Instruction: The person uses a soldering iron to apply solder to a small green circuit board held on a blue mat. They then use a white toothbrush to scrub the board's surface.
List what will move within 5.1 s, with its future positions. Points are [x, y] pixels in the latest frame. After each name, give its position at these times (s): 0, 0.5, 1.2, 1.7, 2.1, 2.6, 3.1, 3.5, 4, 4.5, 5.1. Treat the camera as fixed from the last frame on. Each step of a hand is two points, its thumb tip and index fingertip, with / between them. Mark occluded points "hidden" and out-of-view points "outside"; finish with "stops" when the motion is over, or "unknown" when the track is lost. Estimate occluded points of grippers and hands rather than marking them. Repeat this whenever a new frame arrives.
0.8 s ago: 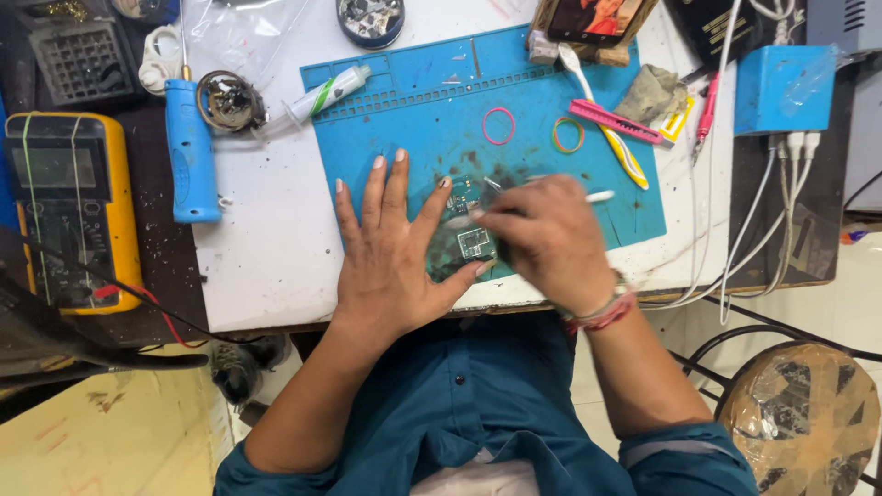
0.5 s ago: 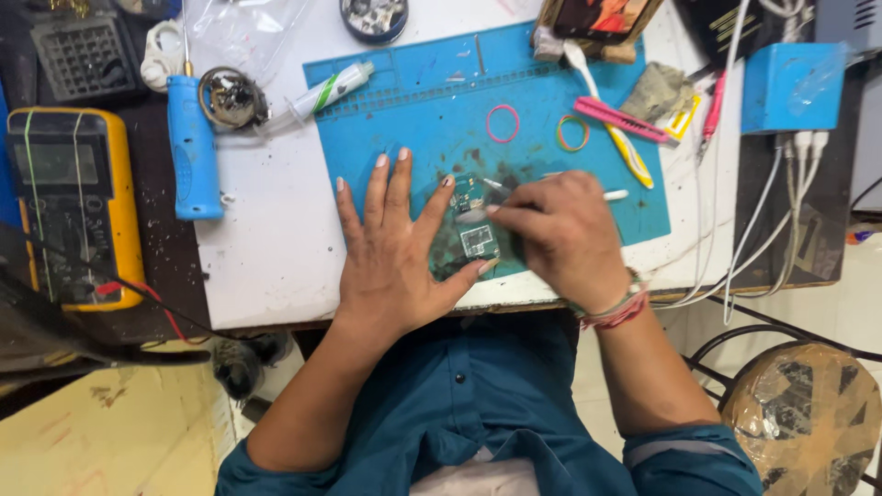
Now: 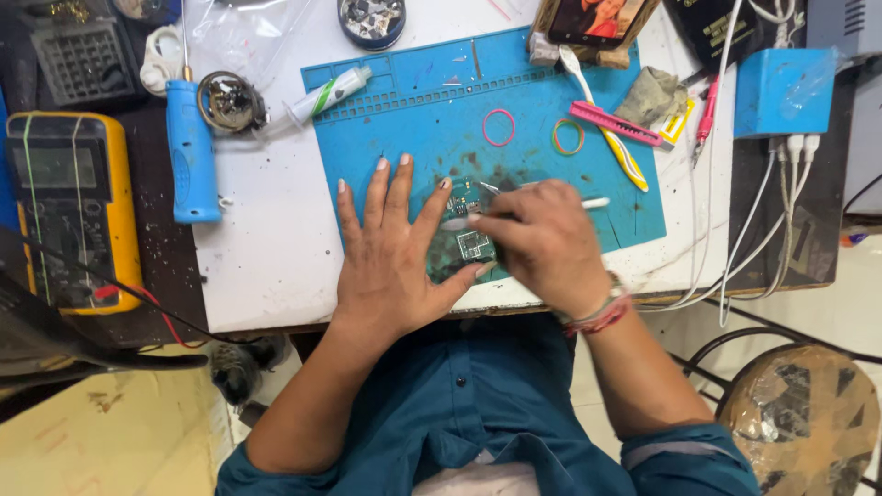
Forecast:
scalpel with white handle: [525, 215] [525, 212] [534, 209] [537, 207] [524, 214] [536, 212] [535, 209] [521, 216] [520, 218] [531, 225] [561, 254]
left hand: [482, 270]/[443, 182] [482, 271]/[444, 183] [481, 270]/[443, 183] [482, 271]/[443, 184] [482, 272]/[444, 183] [481, 273]/[442, 186] [482, 271]/[443, 183] [480, 272]/[444, 184] [481, 272]/[442, 186] [484, 272]/[435, 184] [454, 260]/[455, 190]
right hand: [508, 230]/[479, 216] [509, 229]/[479, 214] [506, 231]/[475, 216] [505, 232]/[477, 217] [504, 233]/[475, 217] [512, 233]/[479, 219] [502, 234]/[475, 220] [507, 232]/[476, 218] [505, 236]/[475, 221] [528, 236]/[525, 208] [561, 264]/[562, 249]

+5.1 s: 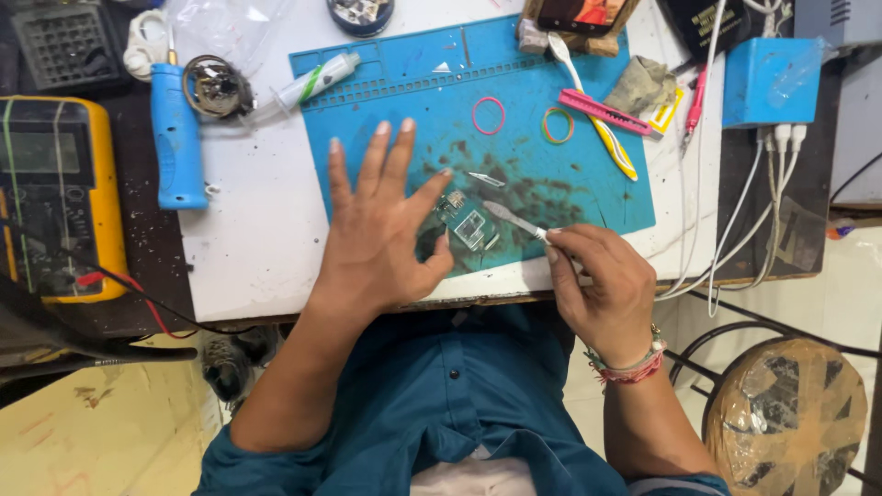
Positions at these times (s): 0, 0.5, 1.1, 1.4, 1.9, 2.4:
small green circuit board: [464, 220] [467, 214] [468, 217] [469, 217] [462, 213] [449, 199]
scalpel with white handle: [551, 238] [499, 239] [488, 253] [486, 262] [472, 236] [493, 264]
left hand: [444, 244]/[446, 173] [441, 256]/[424, 202] [442, 255]/[423, 202] [446, 260]/[419, 201] [441, 244]/[414, 210] [436, 260]/[415, 236]
right hand: [551, 249]/[553, 234] [515, 265]/[489, 236] [493, 280]/[474, 249] [489, 286]/[478, 257] [480, 247]/[477, 221] [499, 281]/[482, 251]

